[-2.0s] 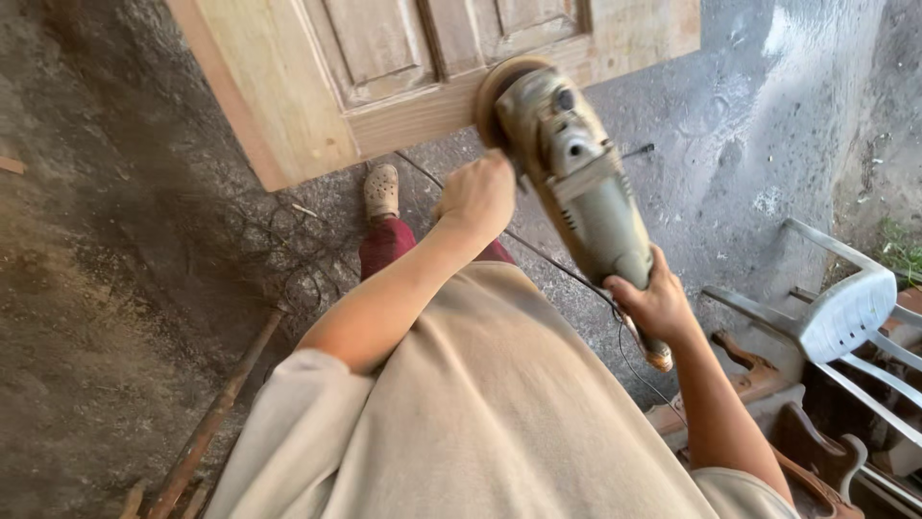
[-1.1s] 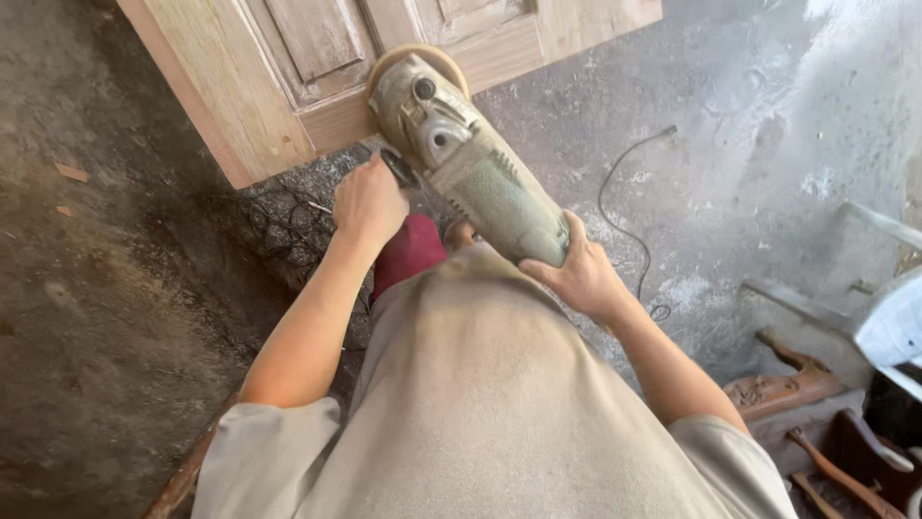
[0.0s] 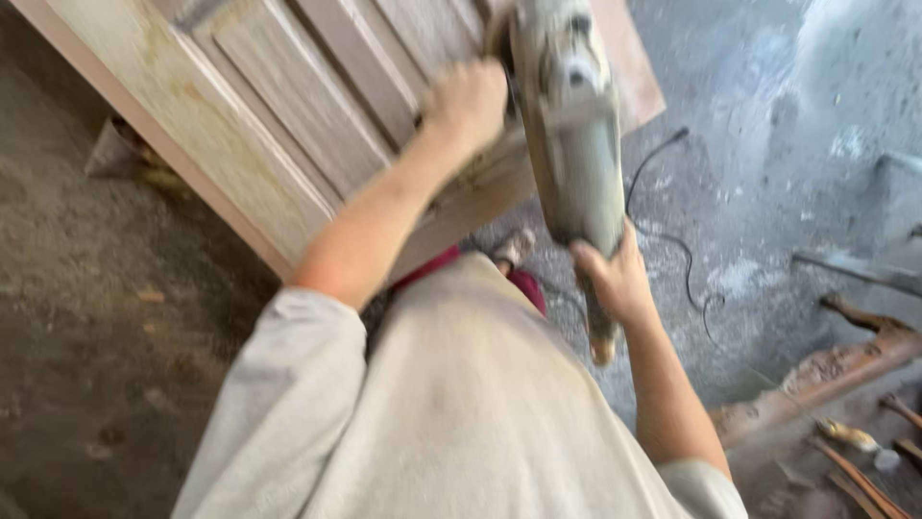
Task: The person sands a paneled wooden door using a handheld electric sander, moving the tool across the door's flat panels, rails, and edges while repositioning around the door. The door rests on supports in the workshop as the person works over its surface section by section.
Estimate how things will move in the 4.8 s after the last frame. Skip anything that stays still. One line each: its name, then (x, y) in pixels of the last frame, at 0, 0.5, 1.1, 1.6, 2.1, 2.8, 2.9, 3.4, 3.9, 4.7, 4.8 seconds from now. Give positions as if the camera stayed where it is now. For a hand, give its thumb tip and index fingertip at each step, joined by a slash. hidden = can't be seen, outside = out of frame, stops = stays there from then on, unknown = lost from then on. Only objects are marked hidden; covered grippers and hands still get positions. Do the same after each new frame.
gray-green electric disc sander: (576, 137) (593, 175) (555, 90) (609, 157) (607, 196) (600, 145) (616, 184) (563, 170) (564, 179) (572, 218) (557, 220)
left hand: (489, 93)/(489, 92) (505, 125)/(504, 133) (471, 55)/(473, 50) (531, 106)/(525, 110) (541, 132)/(535, 132) (528, 88)/(518, 87) (547, 122)/(539, 126) (515, 99)/(506, 98) (509, 100)/(503, 97) (511, 145)/(507, 139) (506, 158)/(502, 150)
right hand: (578, 250)/(614, 215) (590, 282)/(622, 259) (550, 206)/(598, 176) (603, 258)/(638, 237) (581, 307)/(607, 285) (580, 258)/(636, 233) (585, 291)/(637, 268) (530, 278)/(584, 252) (530, 291)/(595, 259) (536, 309)/(581, 296) (522, 312)/(574, 294)

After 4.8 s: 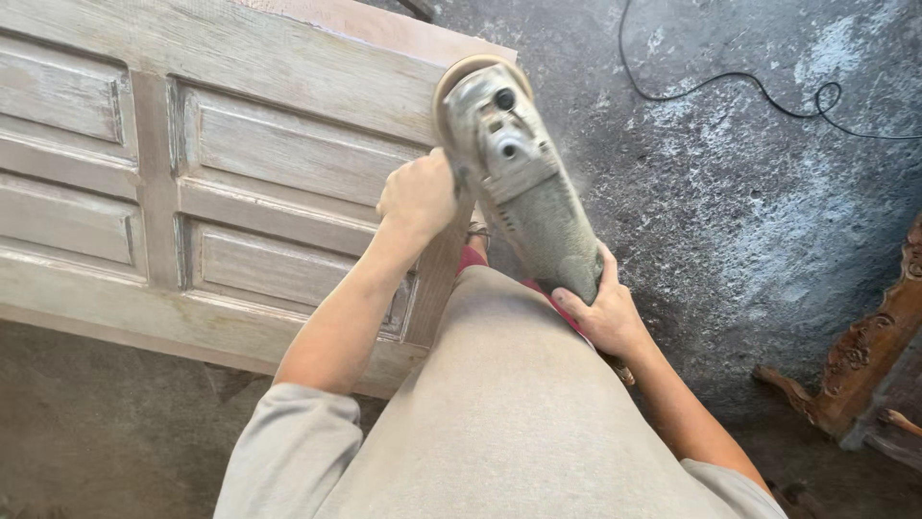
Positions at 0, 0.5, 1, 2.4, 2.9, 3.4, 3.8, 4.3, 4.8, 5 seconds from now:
gray-green electric disc sander: (526, 187) (546, 161) (443, 136) (555, 170) (342, 85) (247, 19) (449, 64) (553, 137) (346, 38) (242, 0)
left hand: (439, 175)/(434, 171) (448, 164)/(439, 159) (361, 129)/(360, 130) (446, 146)/(445, 150) (270, 123)/(280, 124) (204, 99)/(208, 87) (367, 96)/(372, 103) (461, 135)/(460, 137) (266, 89)/(270, 89) (205, 87)/(211, 80)
right hand: (555, 291)/(600, 235) (577, 266)/(623, 208) (499, 238)/(544, 175) (586, 271)/(622, 220) (414, 178)/(441, 121) (349, 103)/(375, 33) (530, 146)/(548, 114) (607, 236)/(621, 224) (448, 129)/(466, 52) (349, 74)/outside

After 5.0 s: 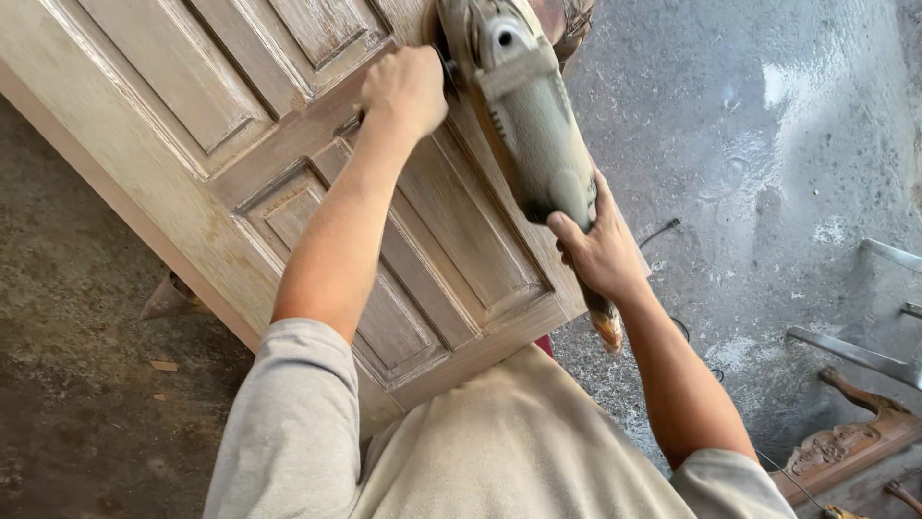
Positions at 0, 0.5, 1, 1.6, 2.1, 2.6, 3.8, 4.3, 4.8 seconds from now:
gray-green electric disc sander: (521, 98) (596, 215) (637, 342) (568, 269) (566, 229) (618, 378) (391, 164) (347, 202) (479, 133)
left hand: (423, 104)/(431, 102) (506, 169)/(504, 175) (578, 293)/(572, 290) (490, 227)/(481, 239) (478, 201)/(480, 210) (558, 327)/(554, 325) (314, 181)/(321, 177) (280, 239)/(280, 229) (408, 144)/(401, 139)
right hand: (557, 220)/(602, 172) (604, 318)/(635, 284) (622, 428)/(631, 421) (571, 367)/(599, 337) (576, 333)/(604, 313) (601, 459)/(623, 435) (458, 259)/(481, 205) (416, 282)/(448, 207) (522, 242)/(571, 181)

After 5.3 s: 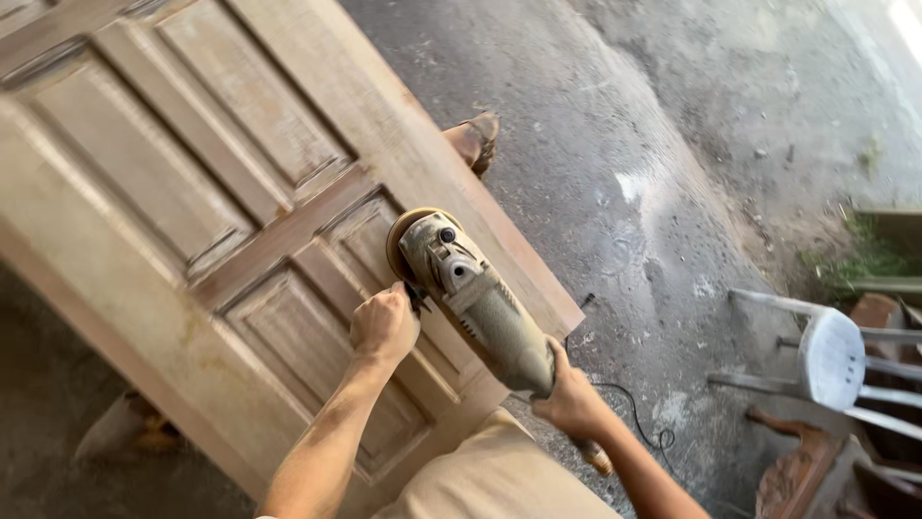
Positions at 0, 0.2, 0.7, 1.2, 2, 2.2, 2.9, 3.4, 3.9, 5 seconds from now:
gray-green electric disc sander: (478, 300) (435, 343) (325, 477) (333, 507) (491, 389) (500, 373) (474, 322) (480, 312) (490, 335) (481, 304)
left hand: (401, 293)/(399, 291) (370, 361)/(359, 356) outside/(257, 518) outside (453, 312)/(452, 305) (478, 286)/(477, 273) (471, 512)/(474, 483) outside outside (271, 470)/(246, 471)
right hand: (536, 404)/(551, 339) (512, 436)/(521, 356) (490, 514)/(471, 478) outside/(475, 482) (535, 481)/(511, 439) (537, 466)/(515, 433) (538, 428)/(529, 407) (536, 408)/(539, 382) (517, 443)/(532, 414) (513, 413)/(529, 403)

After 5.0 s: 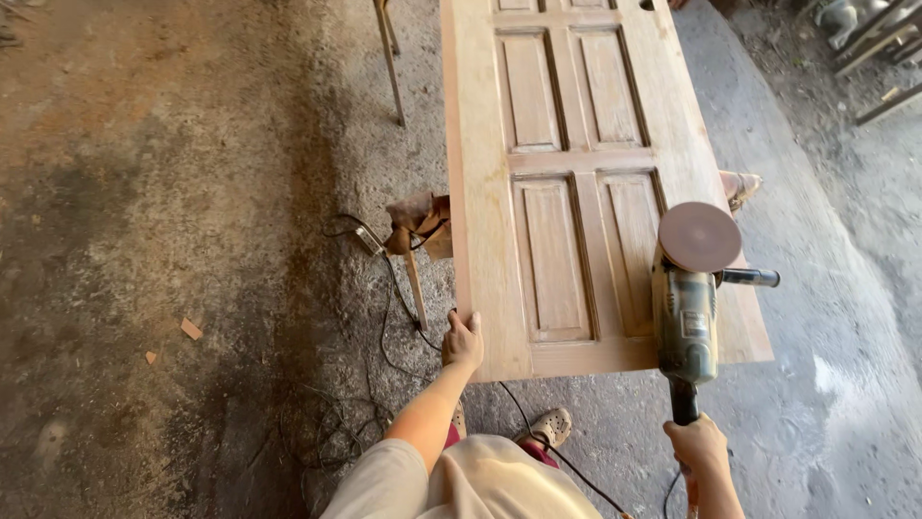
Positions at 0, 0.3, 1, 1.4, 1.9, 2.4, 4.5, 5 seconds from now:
gray-green electric disc sander: (689, 306) (690, 309) (692, 322) (692, 317) (691, 316) (692, 318) (673, 318) (665, 323)
right hand: (664, 419)/(679, 426) (662, 416)/(680, 417) (675, 430)/(691, 431) (672, 428)/(691, 428) (666, 424)/(684, 425) (672, 423)/(690, 418) (719, 453)/(718, 429) (705, 445)/(710, 423)

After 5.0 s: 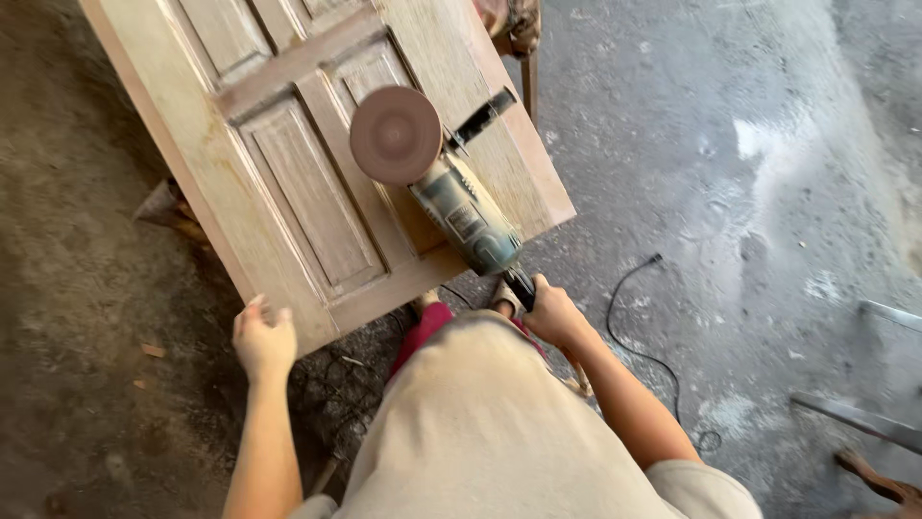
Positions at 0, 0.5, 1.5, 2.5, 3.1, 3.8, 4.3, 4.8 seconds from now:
gray-green electric disc sander: (458, 206) (444, 184) (441, 203) (486, 215) (401, 255) (364, 363) (374, 372) (452, 332)
left hand: (301, 297)/(281, 285) (529, 148)/(524, 86) (491, 74)/(486, 62) (500, 113)/(494, 108) (343, 344)/(318, 314) (334, 402)/(323, 403) (341, 396)/(334, 395) (402, 363)/(398, 360)
right hand: (520, 314)/(530, 286) (505, 305)/(528, 275) (505, 304)/(532, 287) (535, 294)/(518, 282) (546, 316)/(525, 280) (448, 420)/(439, 343) (453, 427)/(443, 352) (530, 411)/(530, 340)

